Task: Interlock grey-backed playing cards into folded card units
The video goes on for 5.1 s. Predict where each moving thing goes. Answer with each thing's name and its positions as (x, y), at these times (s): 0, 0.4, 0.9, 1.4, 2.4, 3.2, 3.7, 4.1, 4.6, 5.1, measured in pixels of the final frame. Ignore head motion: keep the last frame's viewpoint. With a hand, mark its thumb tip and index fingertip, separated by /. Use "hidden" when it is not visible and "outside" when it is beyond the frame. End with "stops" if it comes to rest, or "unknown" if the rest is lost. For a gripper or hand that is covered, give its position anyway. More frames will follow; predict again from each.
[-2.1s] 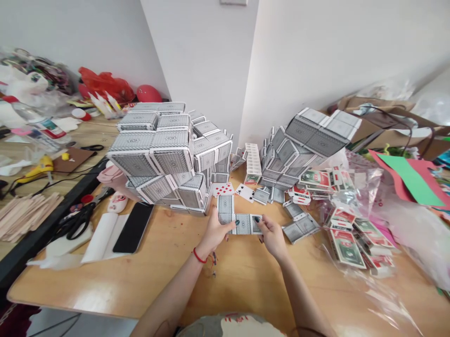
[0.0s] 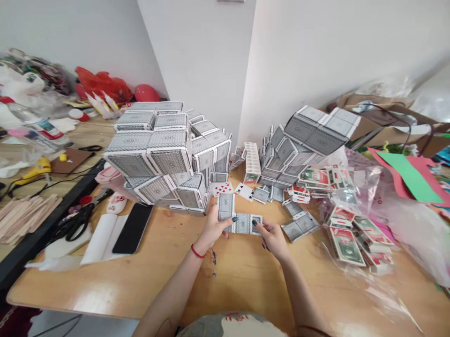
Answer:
interlocked grey-backed card unit: (237, 218) (237, 220) (235, 230) (241, 218) (236, 223) stops
left hand: (235, 219)/(228, 205) (233, 223)/(236, 213) (235, 225)/(235, 215) (234, 228)/(235, 207) (235, 228)/(234, 217) (234, 226)/(232, 215) (238, 226)/(236, 211) (234, 224)/(232, 213) (234, 225)/(232, 211) (236, 226)/(231, 209)
right hand: (257, 223)/(253, 228) (261, 223)/(258, 211) (257, 222)/(253, 223) (260, 224)/(254, 215) (251, 231)/(250, 231) (252, 230)/(253, 234) (255, 229)/(257, 235) (262, 227)/(266, 235) (258, 226)/(262, 236) (255, 229)/(257, 236)

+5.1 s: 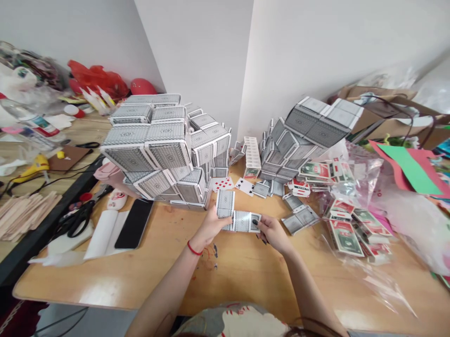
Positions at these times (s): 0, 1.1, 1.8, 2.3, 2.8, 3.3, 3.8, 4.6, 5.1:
interlocked grey-backed card unit: (236, 215) (238, 218) (239, 213) (241, 225) (243, 246) (248, 244) (249, 249) (239, 243) (240, 244)
left hand: (236, 220)/(232, 203) (239, 221)/(230, 207) (239, 218)/(232, 203) (234, 227)/(238, 211) (244, 221)/(247, 217) (242, 215)/(240, 214) (236, 219)/(238, 220) (240, 217)/(239, 219) (238, 215)/(236, 224)
right hand: (255, 222)/(257, 229) (257, 224)/(261, 233) (257, 220)/(258, 228) (258, 215)/(255, 210) (250, 220)/(252, 222) (251, 217)/(252, 219) (253, 218)/(247, 218) (242, 217)/(242, 220) (243, 222)/(239, 219)

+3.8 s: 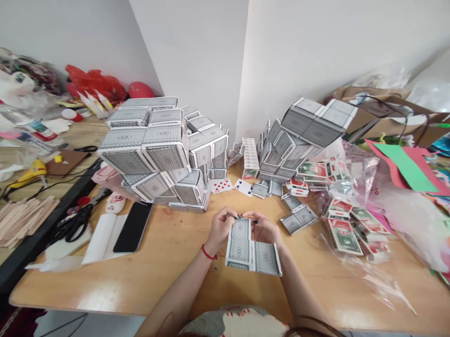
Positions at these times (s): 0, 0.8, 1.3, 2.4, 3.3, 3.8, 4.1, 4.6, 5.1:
interlocked grey-backed card unit: (247, 250) (238, 244) (239, 245) (232, 226) (229, 207) (237, 213) (235, 223) (228, 206) (230, 207)
four of spades card: (243, 186) (243, 186) (243, 186) (242, 187) (264, 214) (257, 219) (256, 222) (255, 222) (247, 224)
left hand: (234, 220)/(237, 221) (238, 218)/(238, 220) (237, 216)/(235, 225) (230, 217)/(232, 214) (224, 207)/(224, 199) (225, 215)/(234, 208) (232, 223)/(233, 212) (226, 208)/(229, 203) (230, 209)/(231, 205)
right hand: (251, 219)/(245, 219) (241, 217)/(241, 221) (241, 223)/(238, 220) (247, 194)/(246, 184) (264, 210)/(261, 205) (258, 219)/(253, 216) (257, 221)/(252, 220) (259, 222)/(253, 219) (246, 222)/(243, 222)

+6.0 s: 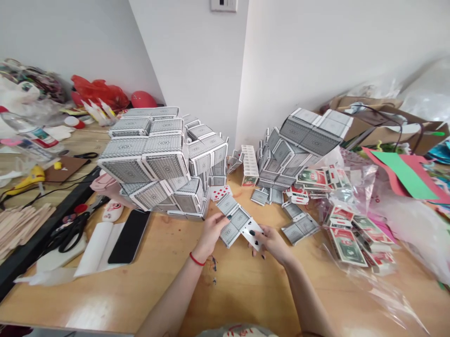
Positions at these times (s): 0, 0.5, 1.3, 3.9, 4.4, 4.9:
interlocked grey-backed card unit: (233, 220) (237, 230) (238, 233) (238, 242) stops
four of spades card: (254, 233) (261, 224) (256, 224) (252, 232) stops
left hand: (231, 219)/(230, 215) (228, 225)/(229, 210) (232, 225)/(230, 221) (235, 232)/(226, 223) stops
right hand: (252, 233)/(252, 236) (261, 227)/(264, 228) (255, 224)/(259, 225) (250, 234)/(250, 236) (248, 231)/(245, 234) (247, 236)/(240, 237)

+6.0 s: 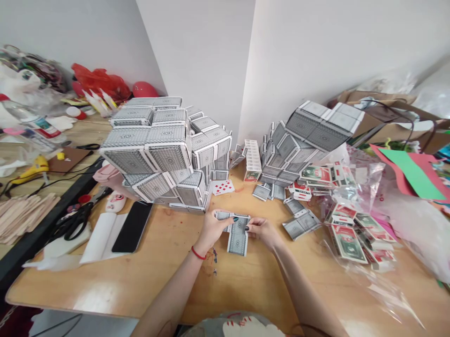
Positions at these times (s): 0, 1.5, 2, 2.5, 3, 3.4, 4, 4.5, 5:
interlocked grey-backed card unit: (236, 232) (237, 219) (237, 219) (231, 231) (225, 236) (225, 235) (227, 229) (233, 212) (233, 209)
red diamonds playing card: (224, 186) (224, 186) (224, 186) (224, 186) (222, 188) (225, 190) (235, 192) (258, 199) (260, 207)
left hand: (235, 220)/(230, 215) (242, 216)/(239, 218) (235, 210)/(236, 214) (226, 216)/(223, 222) (220, 222)/(220, 222) (219, 222)/(219, 222) (218, 219)/(219, 214) (221, 206)/(221, 202) (227, 206)/(221, 199)
right hand: (246, 228)/(247, 228) (242, 220)/(240, 223) (244, 219)/(239, 223) (234, 210)/(232, 214) (226, 193)/(224, 187) (229, 198)/(231, 189) (243, 192)/(242, 195) (260, 201)/(260, 203) (262, 209)/(261, 203)

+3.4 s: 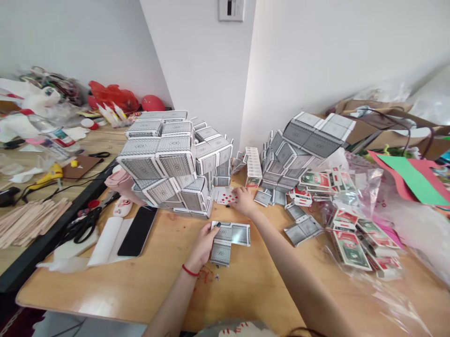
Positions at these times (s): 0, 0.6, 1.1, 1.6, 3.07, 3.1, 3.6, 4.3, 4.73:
interlocked grey-backed card unit: (228, 240) (229, 233) (235, 217) (236, 213) (242, 220) (242, 220) (241, 223) (245, 230) (243, 225)
red diamonds playing card: (227, 196) (237, 197) (259, 204) (262, 211) (256, 219) (256, 219) (254, 225) (257, 231) (256, 224)
left hand: (222, 227)/(222, 227) (221, 223)/(221, 218) (224, 210)/(223, 207) (229, 211)/(224, 204) (237, 215)/(234, 206) (237, 215)/(234, 205) (238, 217)/(238, 204) (241, 221)/(243, 210) (240, 218)/(240, 207)
right hand: (231, 204)/(233, 194) (244, 197)/(244, 200) (261, 206)/(261, 208) (263, 214)/(263, 208) (256, 222)/(255, 221) (256, 222)/(255, 221) (254, 226)/(256, 229) (254, 226)/(257, 229) (257, 221)/(258, 228)

